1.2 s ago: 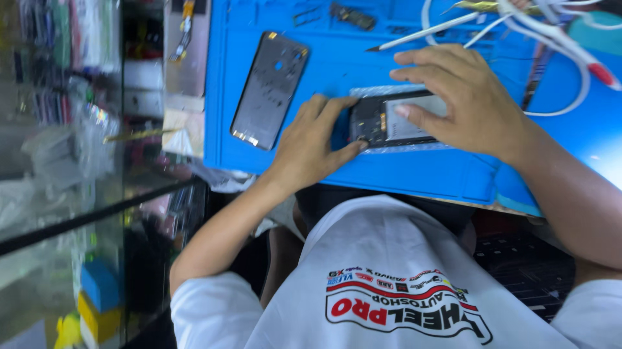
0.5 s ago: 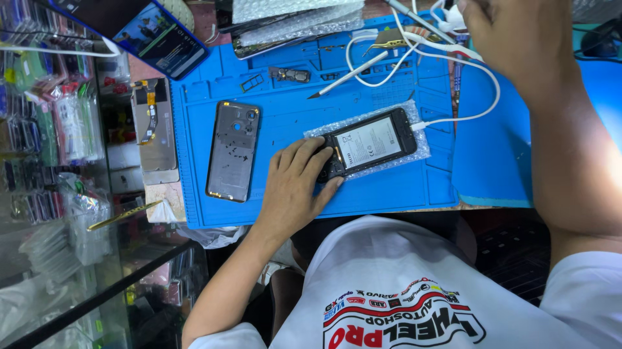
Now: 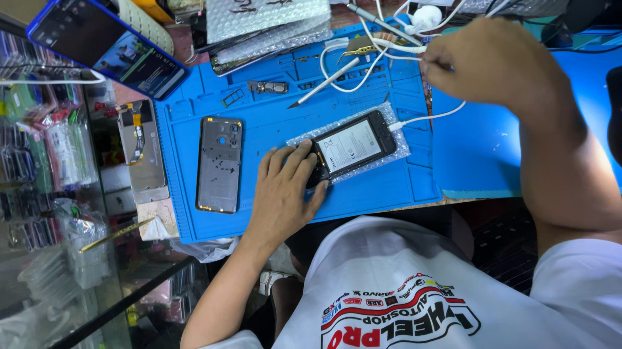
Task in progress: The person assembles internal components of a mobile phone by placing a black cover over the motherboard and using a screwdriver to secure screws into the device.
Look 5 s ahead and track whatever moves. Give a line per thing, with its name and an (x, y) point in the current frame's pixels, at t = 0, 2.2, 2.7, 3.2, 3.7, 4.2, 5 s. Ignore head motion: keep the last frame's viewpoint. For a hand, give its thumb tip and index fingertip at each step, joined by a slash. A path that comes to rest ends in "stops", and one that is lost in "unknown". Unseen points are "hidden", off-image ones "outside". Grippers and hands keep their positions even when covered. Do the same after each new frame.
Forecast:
blue precision screwdriver: hidden hidden (438, 55) (400, 74) (356, 96) (304, 121) (304, 138)
red and white toothbrush: (413, 49) (395, 69) stops
left hand: (323, 184)/(313, 155) (240, 165)/(237, 162) (235, 166)/(230, 168) (315, 168)/(307, 163) (268, 151)/(282, 157) (254, 145)/(267, 146) (257, 148)/(267, 156)
right hand: (434, 59)/(435, 55) (415, 54)/(415, 48) (440, 54)/(443, 27) (456, 22)/(463, 34) (396, 103)/(392, 70) (323, 123)/(309, 91) (322, 135)/(316, 125)

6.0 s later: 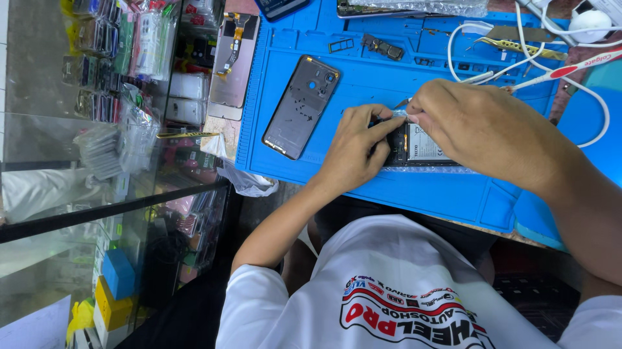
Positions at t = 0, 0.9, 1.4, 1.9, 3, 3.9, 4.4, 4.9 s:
blue precision screwdriver: (412, 116) hidden hidden hidden (436, 103) (451, 107) (451, 105) (439, 121)
left hand: (381, 144)/(401, 119) (419, 169)/(412, 130) unknown

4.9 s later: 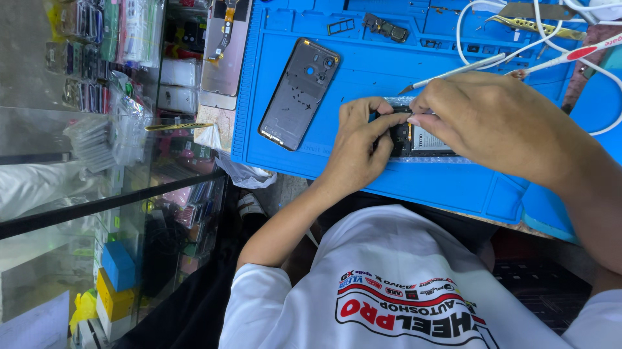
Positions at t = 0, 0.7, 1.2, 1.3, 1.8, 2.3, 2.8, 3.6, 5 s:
blue precision screwdriver: (416, 112) (420, 100) (415, 112) (409, 107) (406, 111) (426, 98) (432, 93) (409, 96) hidden
left hand: (385, 140)/(404, 115) (366, 132)/(377, 107) (296, 89)/(292, 88) (298, 90)/(292, 89) (322, 88)/(325, 95) (350, 85)/(363, 91) (372, 104)/(377, 102) (376, 130)/(390, 106) (295, 91)/(293, 88)
right hand: (418, 126)/(438, 111) (416, 115)/(437, 101) (410, 122)/(410, 96) (406, 120)/(411, 100) (404, 125)/(421, 107) (417, 107)/(453, 90) (420, 103)/(453, 80) (394, 108)/(411, 86) (393, 109)/(398, 79)

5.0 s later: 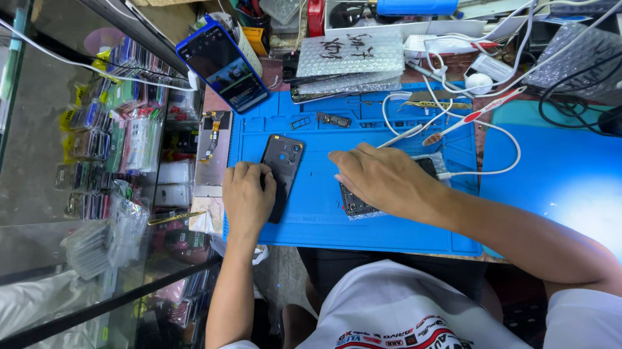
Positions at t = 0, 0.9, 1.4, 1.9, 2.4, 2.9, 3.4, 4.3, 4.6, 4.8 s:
blue precision screwdriver: hidden hidden (349, 168) (343, 172) (357, 168) (338, 179) (339, 180) (339, 179) (334, 182) (350, 168)
left hand: (267, 174)/(265, 172) (314, 171)/(320, 173) (306, 168)/(314, 169) (301, 172)/(311, 172) (332, 196)/(336, 183) (326, 203)/(332, 178) (259, 186)/(256, 176) (263, 182)/(263, 173) (266, 178)/(265, 174) (265, 175)/(261, 173)
right hand: (343, 180)/(340, 159) (345, 167)/(353, 151) (337, 177)/(352, 165) (338, 180)/(354, 167) (350, 181)/(358, 163) (337, 187)/(336, 173) (344, 189)/(333, 163) (336, 191)/(339, 174) (332, 191)/(338, 175) (340, 181)/(350, 163)

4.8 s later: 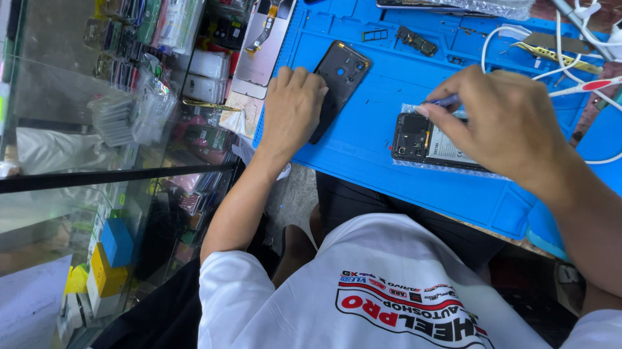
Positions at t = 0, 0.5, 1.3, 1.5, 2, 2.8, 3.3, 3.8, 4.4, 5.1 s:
blue precision screwdriver: (443, 102) (457, 104) (453, 121) (444, 124) (446, 123) (450, 122) (437, 124) (432, 117) (440, 114) (450, 111)
left hand: (324, 89)/(320, 87) (382, 97)/(392, 99) (407, 138)/(422, 123) (405, 146)/(424, 128) (406, 144)/(423, 126) (401, 169)/(402, 159) (387, 144)/(388, 139) (382, 111)/(389, 119) (394, 172)/(397, 158) (371, 117)/(382, 116)
right hand: (423, 115)/(446, 95) (433, 108)/(488, 97) (442, 130)/(465, 112) (438, 132)/(460, 118) (432, 132)/(454, 121) (438, 128)/(458, 112) (428, 135)/(454, 122) (421, 122)/(454, 114) (432, 165)/(412, 140) (440, 117)/(477, 99)

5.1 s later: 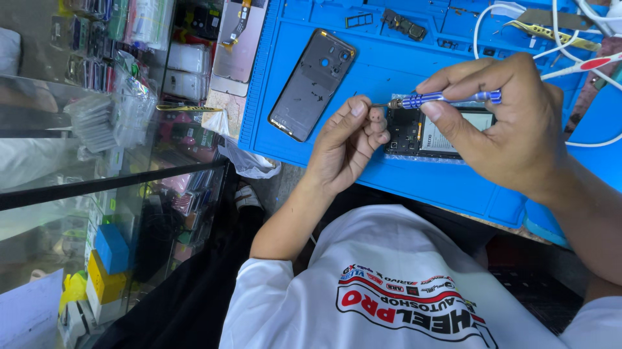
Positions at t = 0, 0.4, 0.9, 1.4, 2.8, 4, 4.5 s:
blue precision screwdriver: (437, 98) (430, 104) (429, 118) hidden (400, 123) (395, 109) (390, 113)
left hand: (357, 107)/(369, 106) (353, 104)/(364, 106) (382, 141)/(388, 129) (378, 146)/(389, 129) (306, 84)/(303, 78) (355, 140)/(355, 134) (355, 135)/(353, 129)
right hand: (428, 105)/(466, 83) (421, 114)/(452, 95) (414, 132)/(434, 110) (396, 144)/(406, 131) (401, 135)/(394, 99) (393, 121)/(396, 97) (380, 124)/(391, 100)

